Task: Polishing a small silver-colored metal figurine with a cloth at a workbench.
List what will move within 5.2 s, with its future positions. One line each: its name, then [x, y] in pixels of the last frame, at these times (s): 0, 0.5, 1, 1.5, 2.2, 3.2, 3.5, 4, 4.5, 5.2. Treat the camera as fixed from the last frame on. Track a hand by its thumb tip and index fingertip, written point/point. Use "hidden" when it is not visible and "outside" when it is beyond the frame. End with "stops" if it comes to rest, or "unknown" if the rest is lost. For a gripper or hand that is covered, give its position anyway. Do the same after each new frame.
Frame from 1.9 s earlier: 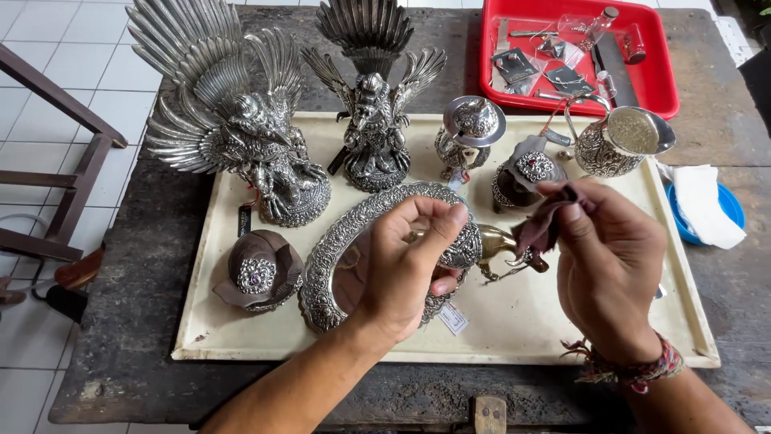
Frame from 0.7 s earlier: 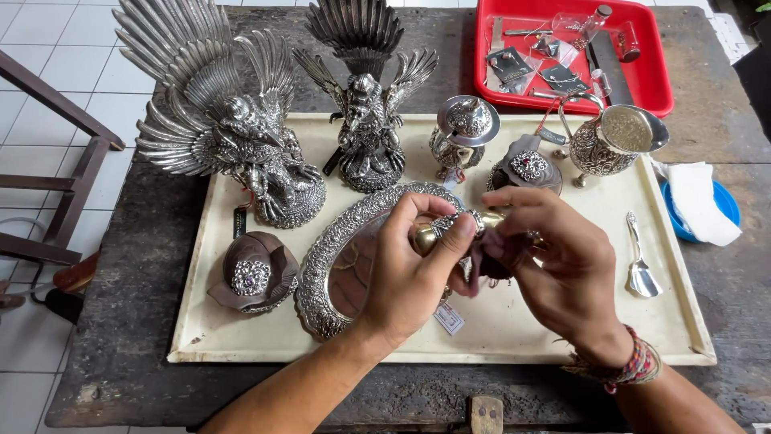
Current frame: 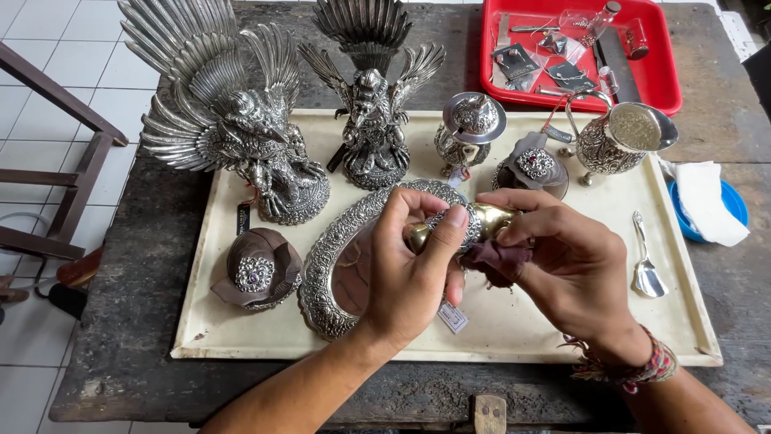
small brass and silver bull figurine: [470, 227] [476, 233] [471, 234] [475, 236] [482, 223] [487, 233] [481, 230] [477, 230] [471, 225] [484, 234]
maroon polishing cloth: [496, 259] [507, 267] [501, 267] [504, 270] [513, 257] [510, 258] [512, 263] [506, 271] [523, 252] [511, 258]
left hand: [462, 215]/[446, 220] [470, 222]/[455, 224] [460, 218]/[449, 222] [471, 225]/[461, 228] [478, 232]/[467, 218] [473, 231]/[465, 230] [467, 225]/[460, 225] [460, 219]/[455, 222] [448, 217]/[445, 219] [472, 244]/[461, 229]
right hand: [496, 254]/[504, 251] [502, 262]/[513, 264] [493, 259]/[501, 226] [507, 258]/[515, 257] [506, 247]/[518, 232] [506, 246]/[521, 243] [496, 264]/[507, 246] [498, 272]/[503, 264] [506, 248]/[527, 222] [510, 252]/[516, 206]

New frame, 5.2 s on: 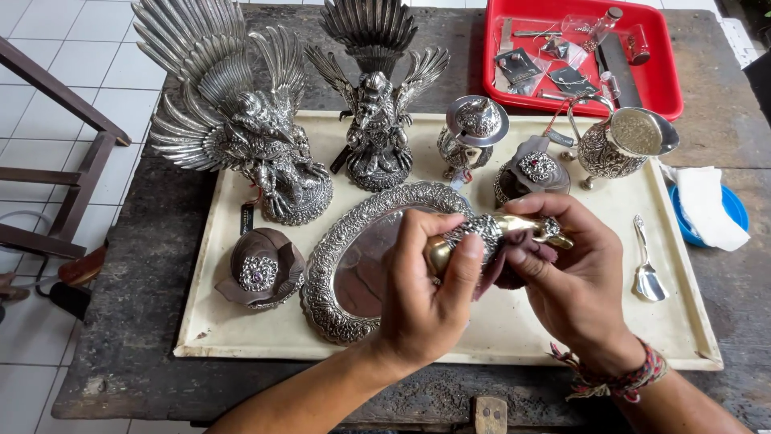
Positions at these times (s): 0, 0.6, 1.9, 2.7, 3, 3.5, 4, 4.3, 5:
small brass and silver bull figurine: [485, 235] [490, 227] [450, 206] [461, 254] [466, 252] [463, 247] [464, 248] [461, 257] [470, 275]
maroon polishing cloth: [512, 259] [522, 256] [543, 236] [509, 277] [511, 277] [487, 291] [494, 292] [527, 299] [510, 294]
left hand: [473, 245]/[462, 230] [487, 240]/[468, 227] [445, 217]/[429, 201] [468, 236]/[453, 243] [465, 229]/[450, 236] [456, 222]/[442, 234] [452, 223]/[438, 232] [451, 235]/[439, 239] [484, 267]/[457, 266]
right hand: [510, 253]/[517, 208] [521, 254]/[536, 191] [559, 222]/[566, 216] [513, 287]/[493, 255] [516, 267]/[510, 256] [495, 285]/[509, 278] [499, 293]/[504, 287] [534, 297]/[543, 293] [511, 285]/[506, 268]

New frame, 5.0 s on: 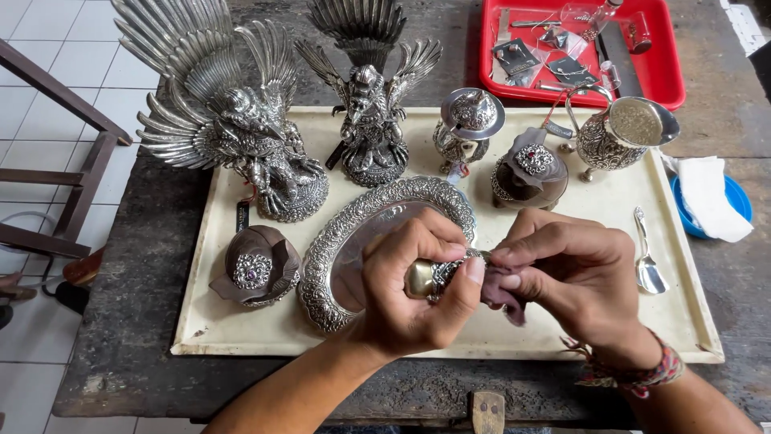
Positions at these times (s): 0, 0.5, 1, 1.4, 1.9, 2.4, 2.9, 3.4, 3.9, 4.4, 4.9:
small brass and silver bull figurine: [461, 272] [457, 285] [457, 267] [458, 236] [459, 230] [463, 239] [462, 237] [460, 234] [467, 237] [467, 239] [467, 251]
maroon polishing cloth: [502, 291] [506, 294] [505, 297] [519, 255] [549, 235] [540, 231] [538, 233] [537, 232] [538, 227] [542, 231] [531, 257]
left hand: [475, 264]/[448, 263] [484, 278]/[463, 279] [463, 250]/[450, 255] [472, 250]/[469, 225] [476, 255]/[466, 215] [496, 265]/[469, 227] [492, 257]/[466, 227] [489, 253]/[466, 222] [496, 259]/[473, 227] [493, 259]/[472, 229] [497, 276]/[477, 240]
right hand: [503, 281]/[498, 264] [501, 278]/[499, 273] [499, 286]/[504, 271] [521, 255]/[534, 240] [565, 218]/[564, 207] [545, 218]/[558, 206] [542, 220]/[559, 209] [543, 219]/[563, 214] [543, 217]/[568, 213] [545, 213]/[566, 209] [538, 253]/[547, 243]

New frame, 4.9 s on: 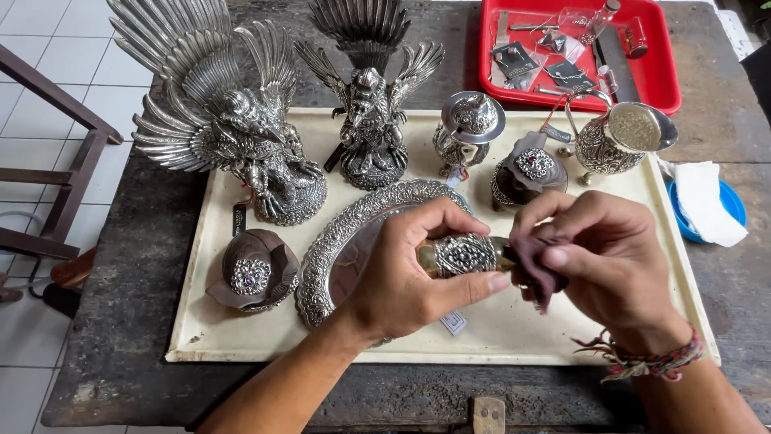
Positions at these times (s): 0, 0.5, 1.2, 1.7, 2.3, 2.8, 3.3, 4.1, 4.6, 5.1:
small brass and silver bull figurine: [472, 256] [479, 264] [492, 283] [477, 261] [469, 253] [455, 255] [460, 258] [468, 262] [468, 270] [470, 231]
maroon polishing cloth: [537, 263] [529, 268] [527, 275] [514, 240] [492, 238] [487, 243] [490, 254] [488, 247] [481, 248] [511, 231]
left hand: [503, 282]/[482, 244] [507, 292]/[490, 235] [489, 298]/[502, 242] [497, 278]/[471, 202] [498, 274]/[464, 195] [492, 261]/[457, 244] [455, 224]/[437, 257] [464, 235]/[440, 263] [457, 240]/[436, 270] [477, 249]/[463, 222]
right hand: [544, 259]/[553, 248] [527, 264]/[535, 262] [511, 250]/[526, 232] [503, 292]/[491, 225] [487, 273]/[478, 221] [472, 277]/[475, 237] [464, 270]/[467, 243] [459, 281]/[465, 239] [467, 283]/[458, 240] [481, 258]/[490, 210]

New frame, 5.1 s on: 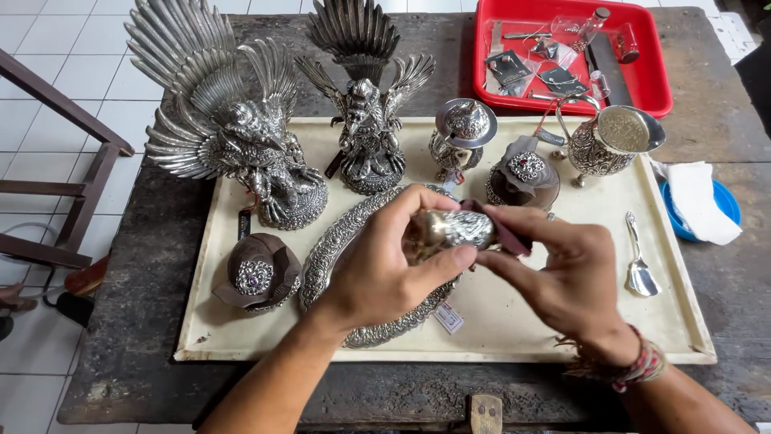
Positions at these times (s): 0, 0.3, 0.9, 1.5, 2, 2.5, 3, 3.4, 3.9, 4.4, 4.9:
small brass and silver bull figurine: [464, 230] [457, 217] [469, 244] [459, 231] [460, 230] [454, 216] [457, 206] [448, 208] [450, 220] [445, 233] [439, 222]
maroon polishing cloth: [504, 230] [482, 192] [493, 252] [478, 237] [479, 235] [481, 224] [526, 184] [504, 225] [497, 217] [490, 226] [547, 211]
left hand: [469, 247]/[457, 222] [457, 224]/[457, 203] [492, 277]/[486, 244] [470, 235]/[476, 235] [473, 231]/[473, 240] [468, 205]/[470, 224] [429, 198]/[437, 207] [419, 202]/[421, 216] [428, 209]/[423, 228] [420, 214]/[418, 229] [412, 208]/[410, 224]
right hand: [476, 257]/[483, 211] [485, 243]/[480, 220] [494, 264]/[490, 233] [476, 263]/[480, 231] [459, 256]/[481, 238] [467, 248]/[477, 213] [554, 205]/[542, 185] [494, 250]/[511, 221] [488, 228]/[511, 228] [483, 247]/[499, 229] [593, 192]/[600, 184]

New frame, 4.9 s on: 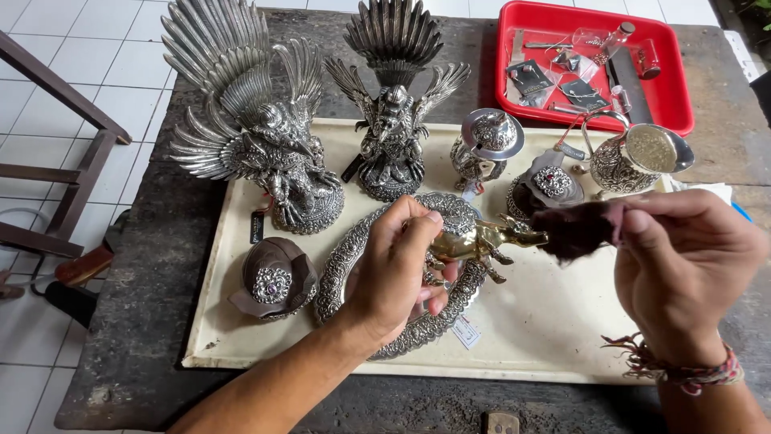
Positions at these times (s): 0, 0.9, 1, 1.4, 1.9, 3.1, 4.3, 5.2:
small brass and silver bull figurine: [465, 236] [476, 237] [478, 236] [488, 248] [471, 237] [477, 242] [482, 245] [483, 249]
maroon polishing cloth: [576, 229] [532, 261] [537, 255] [544, 259] [534, 250] [535, 251] [538, 242] [531, 245]
left hand: [437, 221]/[434, 236] [467, 249]/[460, 240] [466, 248]/[459, 236] [482, 267]/[469, 248] [474, 245]/[454, 232] [476, 256]/[455, 248] [487, 269]/[460, 236] [488, 278]/[459, 246]
right hand: [627, 214]/[633, 205] [545, 254]/[564, 257] [552, 255]/[563, 253] [548, 255]/[574, 257] [544, 254]/[552, 250] [544, 262]/[561, 261] [541, 246]/[540, 232] [535, 249]/[525, 266]

